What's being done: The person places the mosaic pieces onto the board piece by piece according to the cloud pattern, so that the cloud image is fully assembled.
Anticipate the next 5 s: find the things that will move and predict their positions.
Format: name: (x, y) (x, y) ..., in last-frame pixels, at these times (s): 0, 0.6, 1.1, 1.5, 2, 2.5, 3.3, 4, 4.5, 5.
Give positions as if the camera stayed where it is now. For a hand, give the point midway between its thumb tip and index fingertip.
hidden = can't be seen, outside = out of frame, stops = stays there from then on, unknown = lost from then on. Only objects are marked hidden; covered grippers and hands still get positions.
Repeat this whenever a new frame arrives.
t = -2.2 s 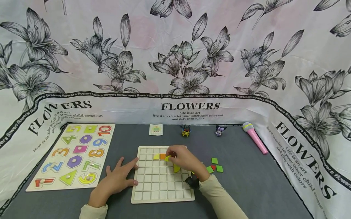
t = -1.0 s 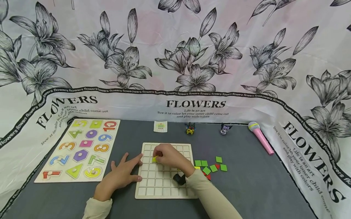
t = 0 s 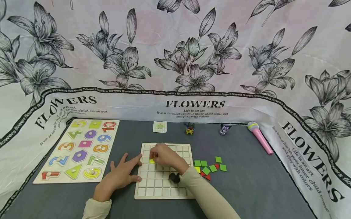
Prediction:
yellow quarter-circle mosaic tile: (197, 169) (197, 169) (197, 169) (197, 169) (197, 168) (196, 164) (174, 163) (154, 166) stops
right hand: (155, 158) (168, 154) (184, 156) (196, 162) (199, 169) (197, 164) (175, 161) (156, 163) stops

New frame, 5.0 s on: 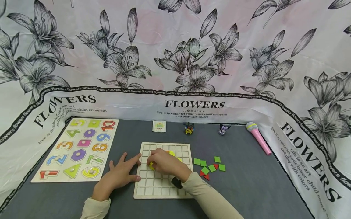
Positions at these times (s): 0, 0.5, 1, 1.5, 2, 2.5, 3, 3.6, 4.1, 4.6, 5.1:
green square mosaic tile: (197, 161) (197, 161) (197, 161) (197, 161) (197, 161) (197, 161) (193, 158) (176, 155) (163, 158) (158, 160) (158, 160)
right hand: (153, 164) (154, 165) (157, 166) (174, 161) (194, 157) (198, 161) (196, 156) (179, 152) (166, 155) (162, 157) (161, 157)

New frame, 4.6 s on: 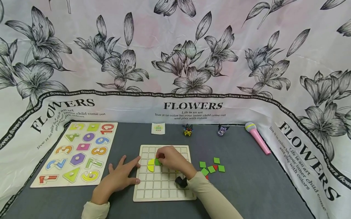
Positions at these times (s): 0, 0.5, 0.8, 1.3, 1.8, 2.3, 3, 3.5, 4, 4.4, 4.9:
green square mosaic tile: (202, 164) (202, 164) (202, 164) (202, 164) (202, 165) (203, 165) (198, 161) (186, 156) (171, 159) (165, 161) (164, 162)
right hand: (160, 159) (160, 159) (163, 160) (179, 159) (202, 160) (205, 165) (202, 159) (190, 155) (175, 156) (170, 159) (168, 160)

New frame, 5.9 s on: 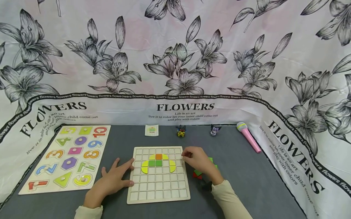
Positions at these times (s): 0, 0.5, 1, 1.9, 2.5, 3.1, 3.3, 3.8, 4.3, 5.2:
green square mosaic tile: (211, 159) (210, 160) (210, 160) (206, 157) (183, 156) (166, 161) stops
right hand: (185, 157) (204, 155) (210, 159) (209, 155) (186, 153) (171, 159) (169, 160) (169, 162) (190, 160) (216, 166)

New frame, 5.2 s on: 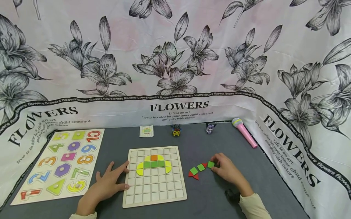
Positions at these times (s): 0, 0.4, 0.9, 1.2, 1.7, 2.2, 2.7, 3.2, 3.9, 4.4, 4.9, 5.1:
green square mosaic tile: (211, 165) (206, 161) (189, 161) (180, 162) (166, 167) (161, 169) stops
right hand: (212, 165) (209, 160) (193, 159) (183, 161) (169, 165) (164, 167) (163, 168) (164, 169) (184, 165) (202, 165) stops

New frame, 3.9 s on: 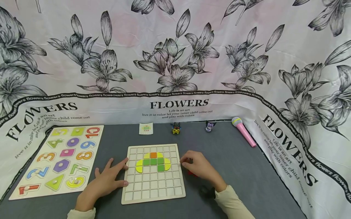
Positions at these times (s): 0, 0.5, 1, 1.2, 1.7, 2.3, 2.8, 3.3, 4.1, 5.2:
green square mosaic tile: (199, 165) (199, 165) (201, 165) (201, 165) (189, 163) (170, 163) (156, 166) (153, 167) stops
right hand: (184, 162) (201, 163) (202, 165) (203, 165) (193, 161) (173, 161) (160, 165) (157, 165) (155, 170) (193, 167)

